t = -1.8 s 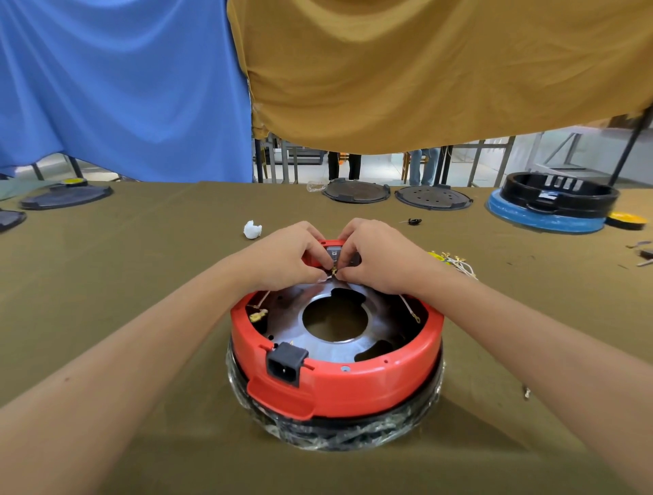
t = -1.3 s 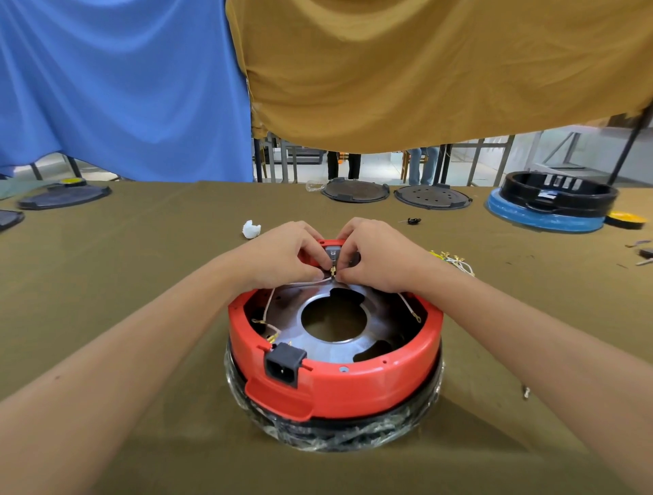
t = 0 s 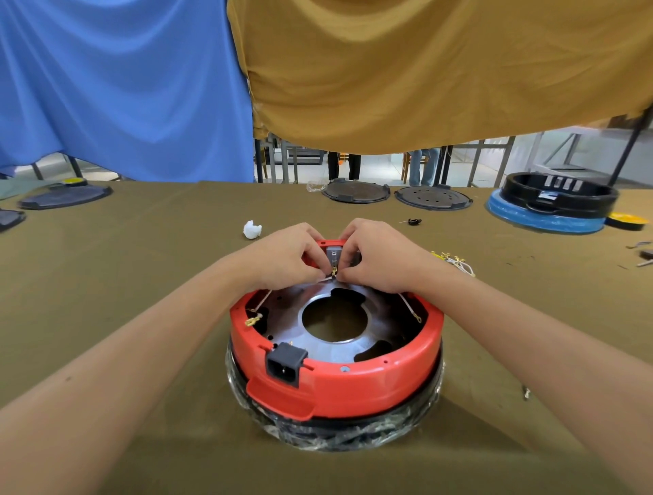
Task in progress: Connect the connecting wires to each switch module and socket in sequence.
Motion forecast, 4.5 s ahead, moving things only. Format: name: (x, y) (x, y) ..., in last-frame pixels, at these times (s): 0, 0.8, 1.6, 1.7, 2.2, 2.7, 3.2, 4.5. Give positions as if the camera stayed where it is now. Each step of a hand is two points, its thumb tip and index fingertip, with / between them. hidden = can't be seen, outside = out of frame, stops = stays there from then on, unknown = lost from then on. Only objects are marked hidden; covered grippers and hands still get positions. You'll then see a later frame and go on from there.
right hand: (342, 270)/(340, 278) (342, 270)/(341, 277) (330, 273)/(339, 244) (330, 275)/(334, 243) (334, 275)/(335, 251) (336, 272)/(335, 274) (336, 271)/(337, 275) (332, 268)/(338, 252)

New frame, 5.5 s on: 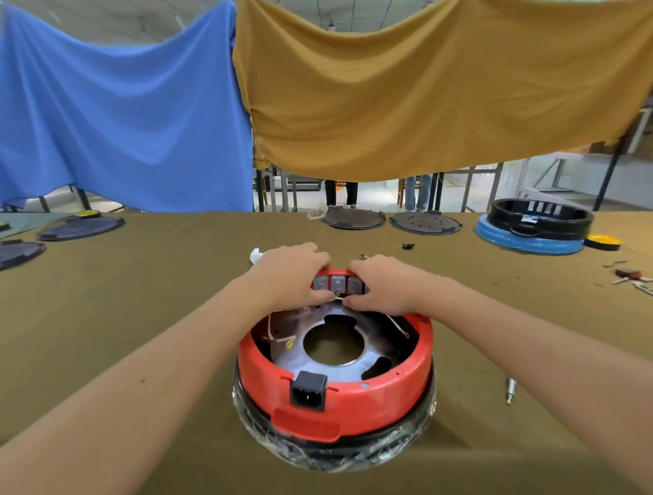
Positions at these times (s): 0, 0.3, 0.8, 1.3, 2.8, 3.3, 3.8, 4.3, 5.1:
round red cooker base: (335, 367) (337, 368) (339, 363) (340, 363) (346, 360) (347, 360) (347, 360) (348, 359) (348, 345)
long white wire harness with multiple brass terminals: (337, 298) (337, 298) (338, 297) (340, 296) (332, 290) (331, 292) (325, 290) (321, 288) (374, 277)
left hand: (334, 292)/(327, 264) (336, 292)/(326, 268) (335, 291)/(323, 270) (337, 292)/(323, 276) (323, 296)/(329, 296) (325, 290)/(329, 295) (322, 289)/(322, 274) (312, 282)/(320, 264) (289, 279)/(286, 272)
right hand: (342, 299)/(355, 285) (341, 299)/(345, 282) (351, 297)/(357, 284) (363, 303)/(355, 274) (345, 292)/(348, 294) (335, 292)/(339, 296) (333, 294)/(339, 270) (329, 293)/(333, 266) (374, 272)/(381, 270)

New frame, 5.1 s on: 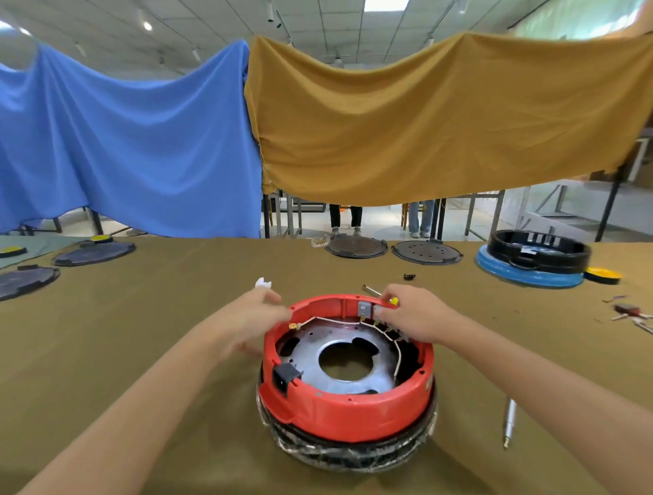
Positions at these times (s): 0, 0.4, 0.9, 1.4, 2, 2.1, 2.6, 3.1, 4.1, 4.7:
round red cooker base: (348, 381) (348, 371) (358, 373) (358, 372) (353, 370) (352, 371) (357, 375) (364, 378) stops
long white wire harness with multiple brass terminals: (360, 324) (360, 324) (360, 324) (391, 334) (368, 325) (369, 327) (371, 332) (375, 342) (380, 349) (378, 349)
left hand: (292, 314)/(289, 306) (295, 319)/(301, 310) (299, 316)/(307, 311) (298, 322)/(317, 298) (299, 307)/(304, 285) (299, 308)/(305, 288) (304, 306)/(318, 291) stops
right hand: (374, 307)/(381, 305) (390, 311)/(410, 314) (398, 315)/(412, 315) (329, 305)/(333, 303) (318, 288)/(312, 285) (323, 290)/(318, 289) (339, 289)/(334, 288) (336, 308)/(333, 306) (331, 309)/(330, 314) (328, 310)/(326, 315)

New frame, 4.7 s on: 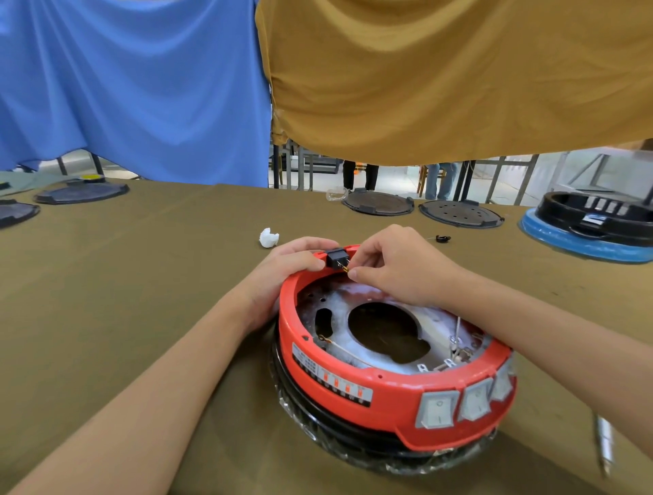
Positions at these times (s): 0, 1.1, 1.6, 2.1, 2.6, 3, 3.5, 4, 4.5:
round red cooker base: (393, 357) (392, 357) (393, 357) (392, 357) (393, 356) (392, 355) (389, 354) (381, 350) (352, 321)
long white wire harness with multiple brass terminals: (457, 333) (451, 346) (452, 342) (454, 339) (455, 334) (453, 324) (453, 336) (413, 262) (413, 262)
left hand: (322, 268)/(339, 249) (321, 269)/(338, 254) (321, 270)/(338, 253) (321, 270)/(338, 253) (322, 270)/(340, 253) (322, 269)/(339, 252) (322, 269)/(340, 251) (310, 267)/(325, 252) (286, 260)/(305, 238)
right hand: (351, 269)/(348, 276) (338, 267)/(353, 270) (344, 270)/(355, 276) (334, 267)/(353, 270) (358, 275)/(360, 280) (366, 260)/(362, 253) (392, 275)/(391, 282) (453, 244)/(437, 251) (511, 247)/(491, 257)

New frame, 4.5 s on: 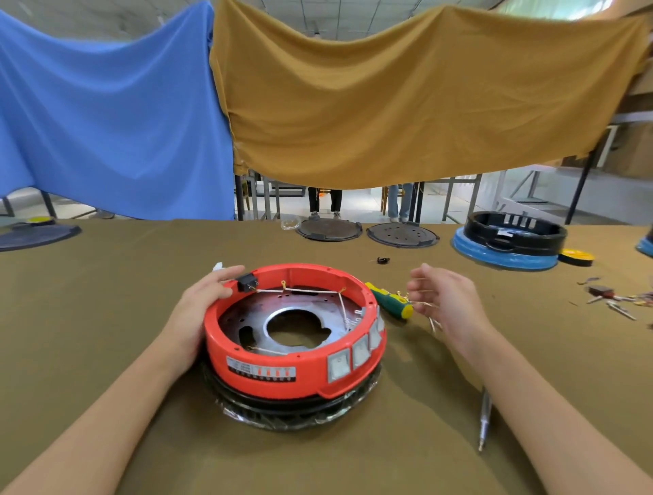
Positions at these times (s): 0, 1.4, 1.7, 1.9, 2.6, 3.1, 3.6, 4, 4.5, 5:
round red cooker base: (294, 344) (297, 345) (297, 346) (296, 346) (301, 346) (302, 346) (307, 345) (307, 343) (305, 349) (305, 349)
short white wire with brass end terminals: hidden hidden hidden hidden (435, 307) (428, 283) (360, 257) (328, 288) (323, 294) (305, 299)
left hand: (230, 294)/(247, 272) (242, 292)/(255, 277) (242, 293)/(257, 279) (246, 289)/(250, 282) (246, 285)/(254, 280) (248, 287)/(255, 279) (251, 296)/(260, 281) (251, 303)/(271, 275) (296, 252)/(298, 252) (318, 249)/(330, 236)
right hand: (421, 267)/(408, 277) (360, 298)/(349, 277) (362, 295)/(350, 279) (435, 259)/(425, 257) (433, 299)/(437, 312) (426, 278)/(413, 275) (354, 239)/(345, 242) (324, 272)/(316, 276) (320, 280)/(314, 283) (315, 270)/(312, 276)

